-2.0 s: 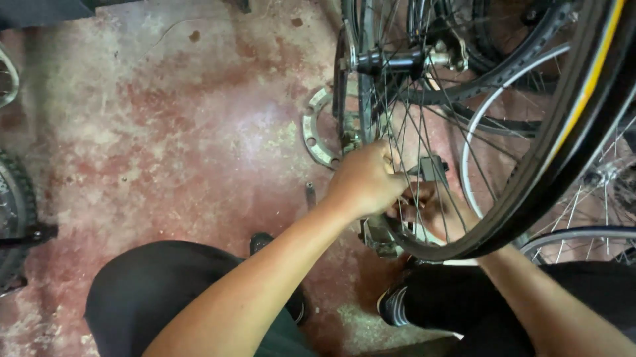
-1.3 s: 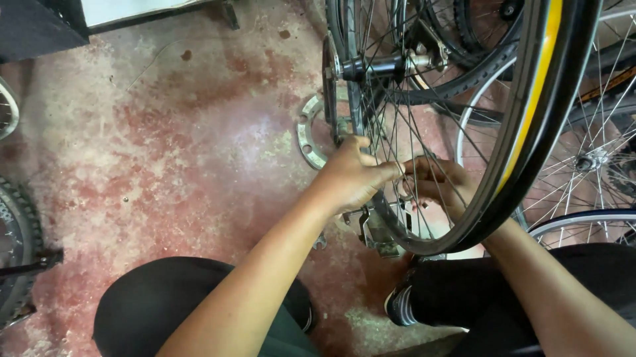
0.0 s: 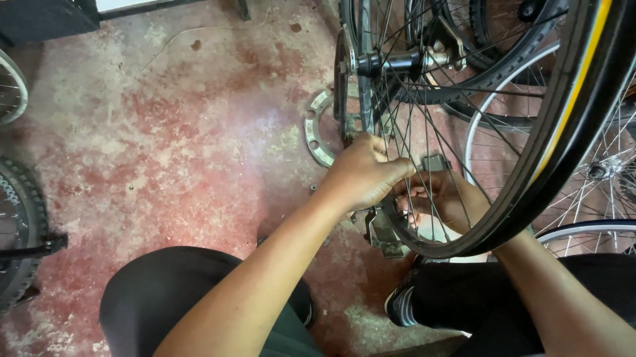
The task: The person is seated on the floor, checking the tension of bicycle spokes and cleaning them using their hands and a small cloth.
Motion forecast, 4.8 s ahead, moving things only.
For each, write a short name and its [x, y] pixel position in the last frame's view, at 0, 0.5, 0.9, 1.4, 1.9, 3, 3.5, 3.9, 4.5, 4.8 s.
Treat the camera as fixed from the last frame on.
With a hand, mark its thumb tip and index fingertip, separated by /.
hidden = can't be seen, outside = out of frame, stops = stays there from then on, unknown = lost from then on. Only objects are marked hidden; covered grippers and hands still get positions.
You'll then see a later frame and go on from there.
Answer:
right hand: [400, 207]/[398, 197] [401, 208]/[397, 196] [400, 210]/[393, 196] [406, 208]/[395, 193] [407, 206]/[395, 193] [411, 208]/[398, 200] [428, 173]/[407, 183] [421, 180]/[403, 180] [409, 205]/[408, 194] [410, 209]/[401, 196]

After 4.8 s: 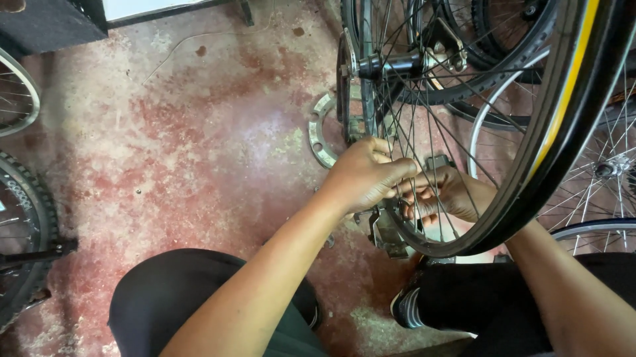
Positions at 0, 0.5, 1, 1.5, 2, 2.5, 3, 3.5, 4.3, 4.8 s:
small round metal spoke wrench: [405, 206] [405, 211] [403, 209] [405, 209] [401, 206] [407, 196] [400, 205] [398, 201] [406, 188] [416, 177]
left hand: [417, 166]/[385, 155] [416, 164]/[384, 154] [413, 164]/[387, 154] [412, 164]/[381, 156] [399, 135]/[389, 153] [403, 135]/[395, 157] [394, 131]/[397, 156] [394, 180]/[393, 173] [393, 155]/[380, 155] [375, 133]/[369, 136]
right hand: [413, 213]/[404, 199] [420, 213]/[404, 195] [428, 192]/[417, 183] [419, 205]/[405, 195] [408, 211]/[406, 196] [409, 205]/[411, 185] [399, 219]/[400, 192] [421, 172]/[411, 179] [414, 198]/[408, 178] [420, 174]/[425, 157]

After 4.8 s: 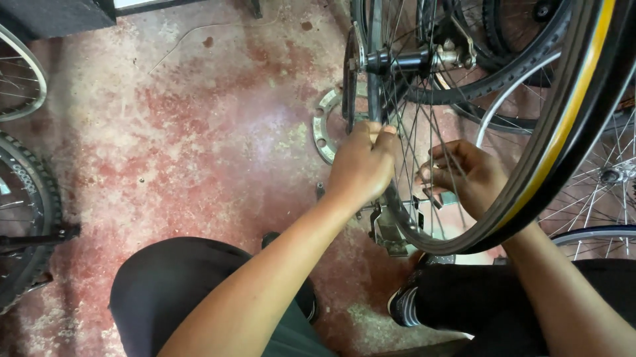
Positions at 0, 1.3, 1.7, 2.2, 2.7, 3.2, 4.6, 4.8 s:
left hand: [388, 129]/[381, 133] [392, 112]/[390, 122] [413, 111]/[389, 115] [411, 133]/[398, 132] [394, 110]/[386, 122] [402, 126]/[393, 132] [407, 110]/[389, 122] [405, 109]/[377, 112]

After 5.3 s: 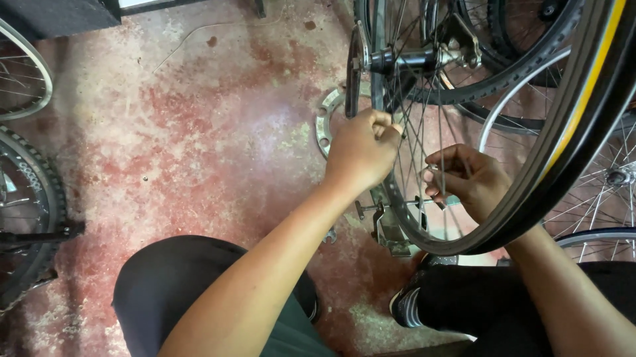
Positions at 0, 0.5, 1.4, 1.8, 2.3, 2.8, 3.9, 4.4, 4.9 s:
left hand: [395, 128]/[388, 125] [391, 110]/[387, 120] [388, 125]/[381, 123] [386, 118]/[385, 127] [407, 125]/[393, 124] [390, 133]/[382, 122] [384, 146]/[387, 127] [377, 143]/[396, 138] [413, 122]/[395, 119]
right hand: [429, 175]/[433, 164] [429, 177]/[431, 165] [430, 175]/[430, 162] [429, 176]/[430, 165] [428, 175]/[428, 163] [437, 161]/[443, 153] [440, 161]/[442, 152] [439, 165]/[440, 153] [440, 165]/[438, 158]

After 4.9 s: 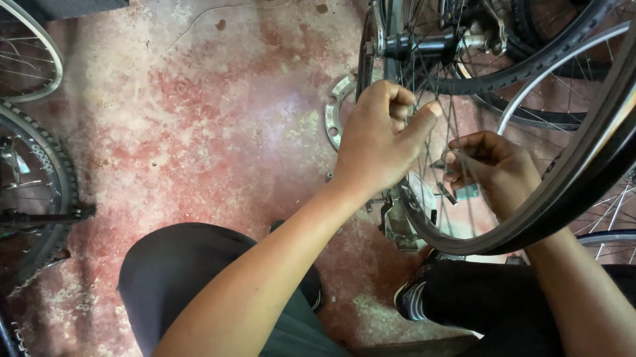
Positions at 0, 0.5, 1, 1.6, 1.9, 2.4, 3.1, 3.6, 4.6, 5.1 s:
small round metal spoke wrench: [442, 163] [440, 164] [443, 164] [432, 174] [436, 172] [438, 169] [439, 169] [434, 182] [437, 186] hidden
left hand: [433, 112]/[412, 109] [440, 109]/[414, 127] [418, 113]/[430, 128] [408, 158]/[401, 149] [411, 164]/[405, 157] [391, 155]/[399, 151] [407, 166]/[411, 159] [414, 168]/[406, 169] stops
right hand: [456, 159]/[455, 151] [451, 160]/[451, 155] [448, 173]/[443, 158] [439, 184]/[435, 166] [438, 181]/[436, 168] [439, 181]/[441, 167] [438, 180]/[439, 169] [442, 191]/[437, 180] [467, 213]/[432, 183] [447, 201]/[428, 187]

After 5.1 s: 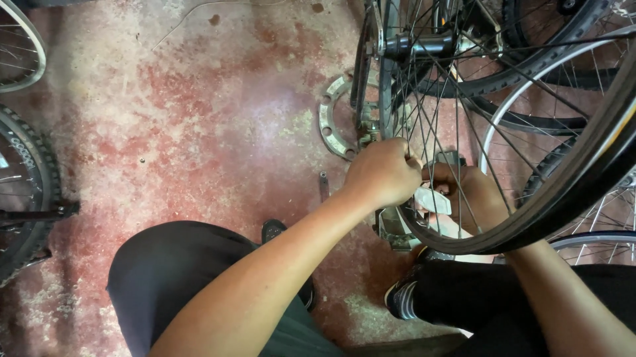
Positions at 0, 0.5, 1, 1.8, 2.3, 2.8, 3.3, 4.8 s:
left hand: [410, 165]/[400, 172] [415, 165]/[408, 172] [419, 175]/[411, 141] [417, 197]/[415, 177] [421, 201]/[412, 191] [419, 215]/[417, 230] [427, 208]/[427, 216] [415, 174]/[404, 180]
right hand: [437, 199]/[419, 185] [451, 204]/[427, 187] [405, 212]/[405, 179] [413, 202]/[406, 182] [413, 217]/[401, 183] [416, 218]/[403, 186] [413, 215]/[405, 183] [418, 197]/[418, 185]

